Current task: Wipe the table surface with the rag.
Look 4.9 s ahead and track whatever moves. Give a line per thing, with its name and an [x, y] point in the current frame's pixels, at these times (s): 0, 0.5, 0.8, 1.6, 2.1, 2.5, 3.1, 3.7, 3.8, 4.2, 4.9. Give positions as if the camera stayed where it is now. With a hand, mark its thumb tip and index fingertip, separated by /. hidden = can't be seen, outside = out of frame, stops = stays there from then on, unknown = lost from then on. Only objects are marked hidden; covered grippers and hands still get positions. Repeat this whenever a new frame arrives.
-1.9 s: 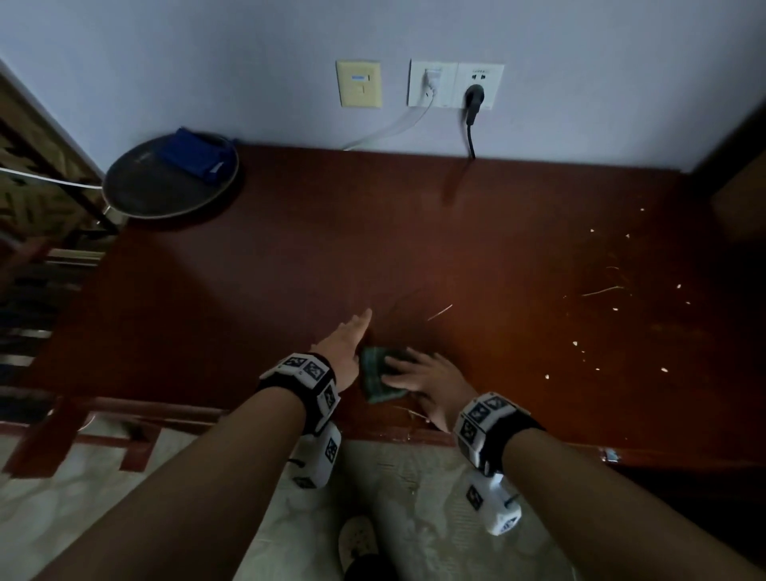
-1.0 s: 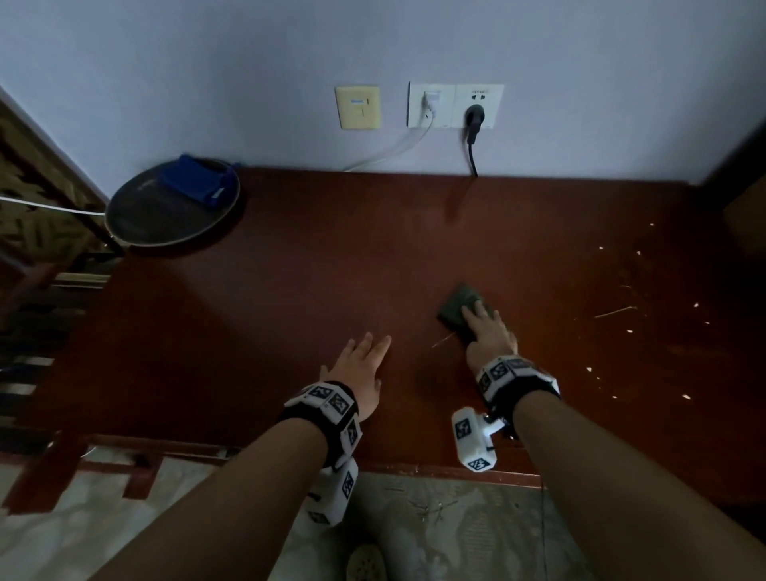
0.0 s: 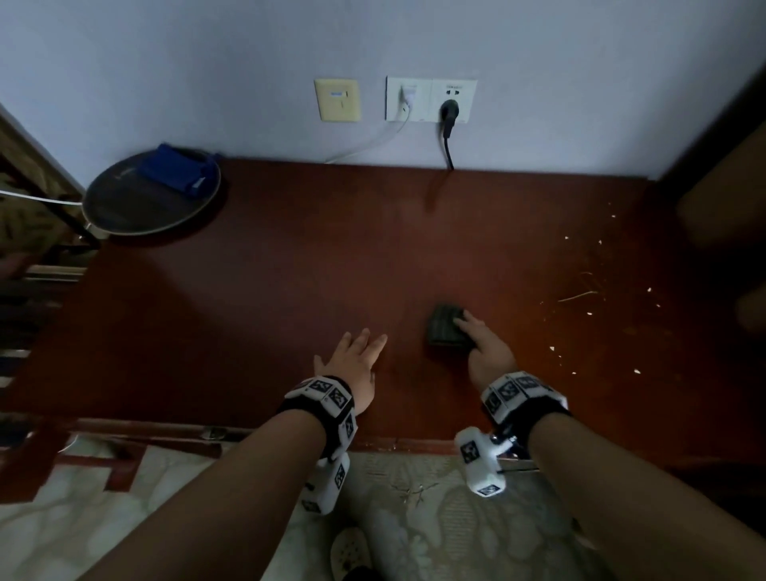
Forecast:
dark green rag: [449, 328] [397, 371] [418, 296] [547, 179] [503, 204] [532, 233] [544, 182] [515, 278] [529, 264] [562, 224] [499, 307]
left hand: [368, 370]/[384, 332] [364, 315]/[379, 285] [391, 292]/[403, 265] [467, 253]/[466, 219] [468, 255]/[466, 221] [474, 267]/[463, 224] [477, 264]/[468, 222] [467, 272]/[464, 233] [464, 278]/[462, 236] [464, 283]/[454, 233] [459, 289]/[457, 250]
right hand: [480, 359]/[454, 319] [420, 384]/[393, 370] [449, 302]/[413, 284] [563, 208]/[547, 182] [525, 215]/[500, 199] [561, 224]/[533, 220] [536, 201]/[543, 184] [541, 272]/[510, 273] [557, 256]/[531, 247] [546, 241]/[560, 223] [525, 301]/[494, 303]

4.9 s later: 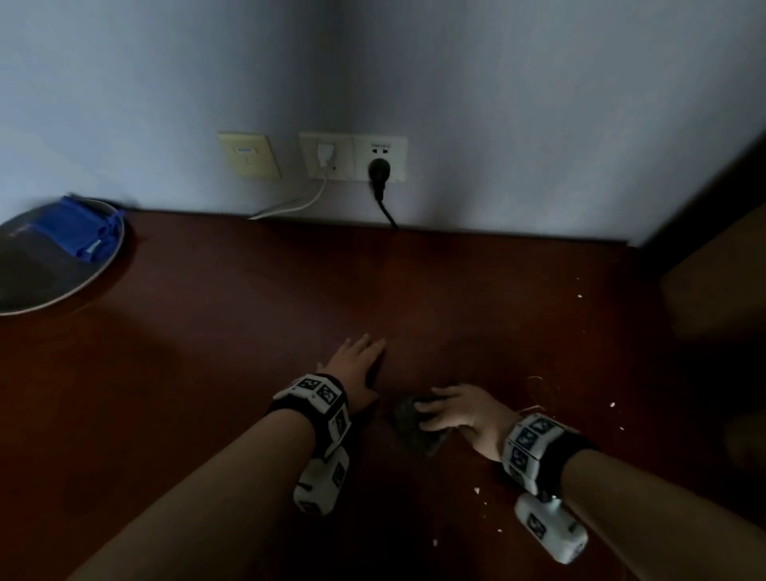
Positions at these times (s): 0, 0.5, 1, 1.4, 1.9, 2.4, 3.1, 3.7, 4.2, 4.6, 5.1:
dark green rag: [420, 423] [530, 353] [475, 353] [407, 470] [527, 403] [362, 474] [337, 426] [468, 546] [336, 476] [420, 520] outside
left hand: [375, 395]/[381, 339] [388, 414]/[391, 355] [374, 427]/[377, 365] [363, 453]/[375, 389] [357, 464]/[369, 396] [311, 452]/[346, 404] [346, 447]/[347, 405] outside/[485, 533] [342, 503]/[332, 460] [455, 550]/[434, 494] outside
right hand: [453, 416]/[414, 418] [563, 365]/[541, 337] [465, 379]/[473, 347] [441, 463]/[412, 444] [508, 434]/[527, 397] [401, 498]/[360, 464] [535, 507]/[532, 455] [559, 519]/[537, 472] [581, 574]/[550, 502] [601, 575]/[557, 506] outside/[569, 514]

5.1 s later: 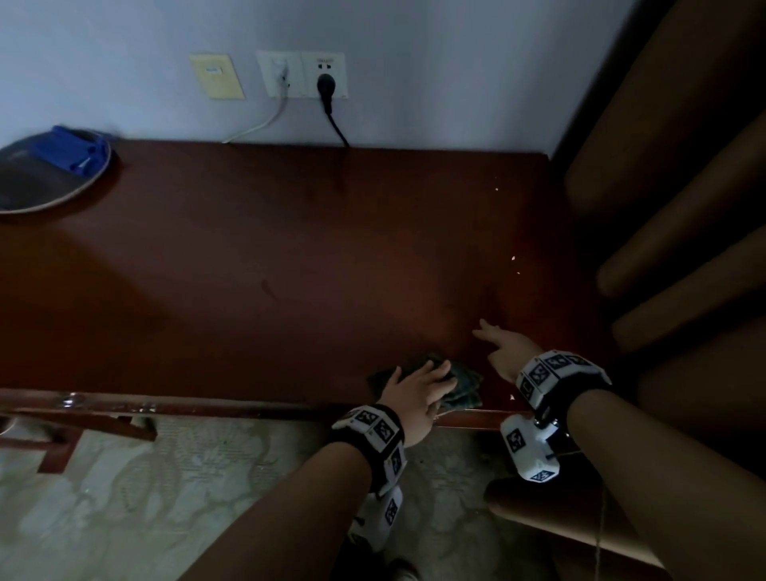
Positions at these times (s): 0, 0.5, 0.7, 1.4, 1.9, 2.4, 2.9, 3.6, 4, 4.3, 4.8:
dark green rag: [438, 383] [435, 401] [408, 355] [406, 270] [413, 204] [476, 206] [418, 172] [497, 190] [442, 173] [468, 185] [513, 206]
left hand: [432, 398]/[456, 376] [414, 408]/[442, 388] [402, 370]/[413, 344] [406, 286]/[406, 265] [420, 214]/[412, 194] [477, 220]/[491, 198] [424, 187]/[419, 164] [502, 206]/[517, 189] [456, 179]/[451, 164] [494, 175]/[497, 158] [521, 216]/[537, 209]
right hand: [502, 360]/[474, 328] [503, 363]/[473, 329] [506, 350]/[475, 323] [555, 286]/[545, 256] [556, 252]/[543, 228] [553, 220]/[542, 224] [539, 217]/[534, 200] [527, 236]/[533, 202] [535, 256]/[535, 206] [531, 257]/[534, 207] [527, 247]/[551, 208]

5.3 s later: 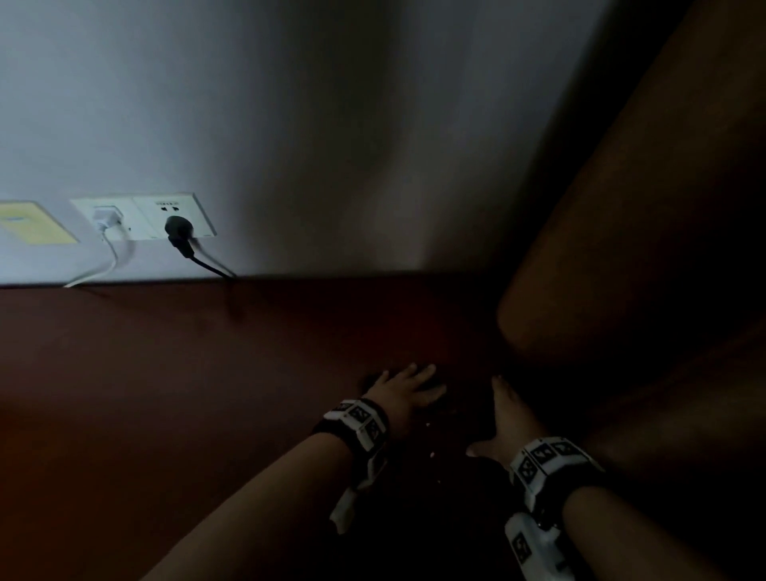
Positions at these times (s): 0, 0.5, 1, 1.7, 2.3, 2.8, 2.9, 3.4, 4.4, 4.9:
dark green rag: [416, 391] [352, 354] [434, 431] [254, 374] [386, 421] [435, 488] [421, 511] [482, 464] [460, 520] [471, 555]
left hand: [409, 416]/[436, 381] [372, 378]/[366, 337] [443, 469]/[471, 425] [257, 390]/[247, 352] [387, 446]/[390, 398] [422, 494]/[427, 453] [361, 484]/[378, 441] [323, 538]/[329, 464] outside/[279, 497] outside/[281, 499]
right hand: [460, 449]/[494, 372] [480, 454]/[491, 401] [510, 441]/[493, 414] [508, 455]/[492, 415] [511, 458]/[490, 417] [451, 497]/[427, 460] [446, 535]/[419, 481] [516, 467]/[483, 436] [495, 532]/[469, 498] outside/[455, 536]

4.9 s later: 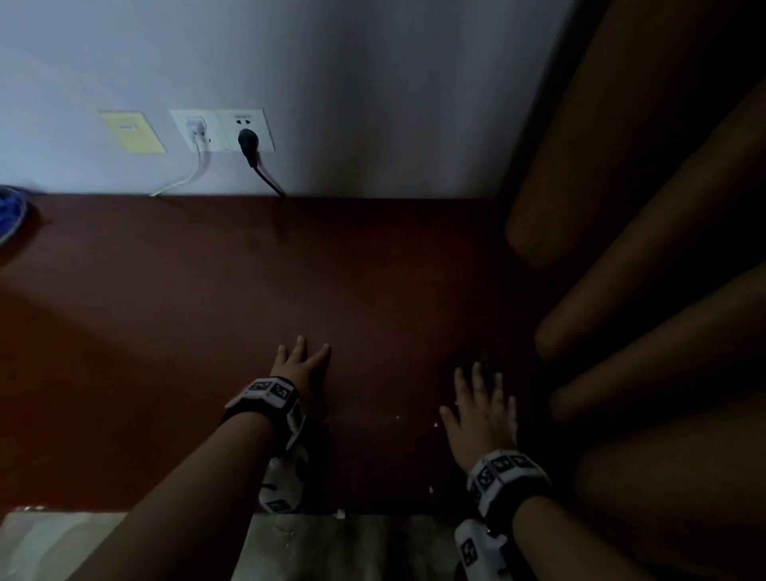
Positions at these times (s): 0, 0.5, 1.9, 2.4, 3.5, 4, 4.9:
dark green rag: [472, 375] [444, 387] [519, 438] [337, 411] [241, 433] [192, 518] [273, 432]
left hand: [326, 414]/[326, 343] [318, 419]/[314, 356] [291, 463]/[309, 385] [231, 431]/[256, 390] [181, 435]/[202, 394] [170, 467]/[195, 442] [160, 460]/[165, 425]
right hand: [442, 403]/[460, 366] [468, 399]/[449, 376] [484, 448]/[516, 420] [332, 436]/[333, 397] [224, 464]/[232, 419] [204, 545]/[182, 532] [265, 461]/[273, 415]

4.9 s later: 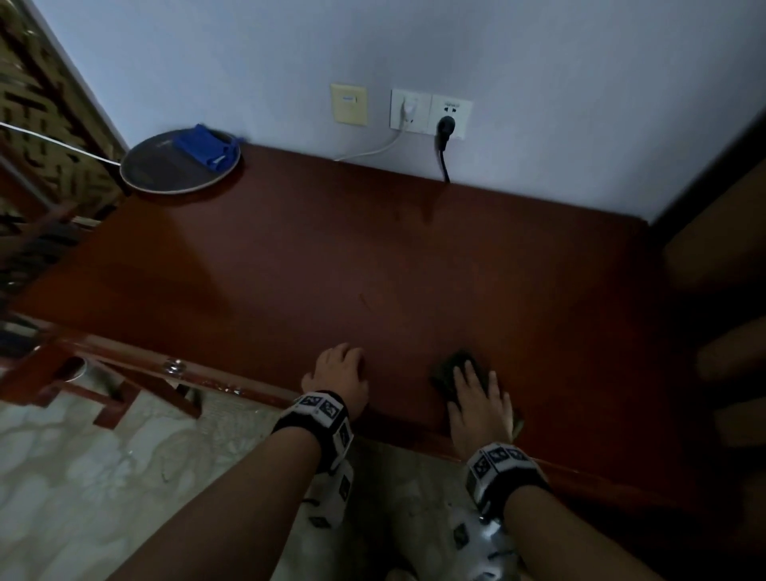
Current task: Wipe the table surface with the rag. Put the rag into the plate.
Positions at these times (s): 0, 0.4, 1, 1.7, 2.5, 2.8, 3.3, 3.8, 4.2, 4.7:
dark green rag: [461, 376] [358, 372] [358, 420] [271, 311] [160, 166] [163, 161] [173, 171] [160, 162] [167, 165] [168, 166]
left hand: [366, 375]/[364, 349] [311, 375]/[317, 345] [345, 399]/[341, 395] [220, 275]/[218, 274] [127, 157]/[128, 150] [131, 143]/[147, 136] [155, 154]/[167, 151] [170, 162]/[172, 142] [192, 167]/[202, 157] [195, 169]/[205, 161]
right hand: [454, 398]/[458, 363] [360, 396]/[347, 362] [375, 421]/[353, 404] [295, 312]/[291, 298] [177, 164]/[183, 161] [175, 163]/[187, 162] [186, 169]/[193, 171] [204, 149]/[209, 147] [211, 160]/[226, 152] [202, 153]/[217, 157]

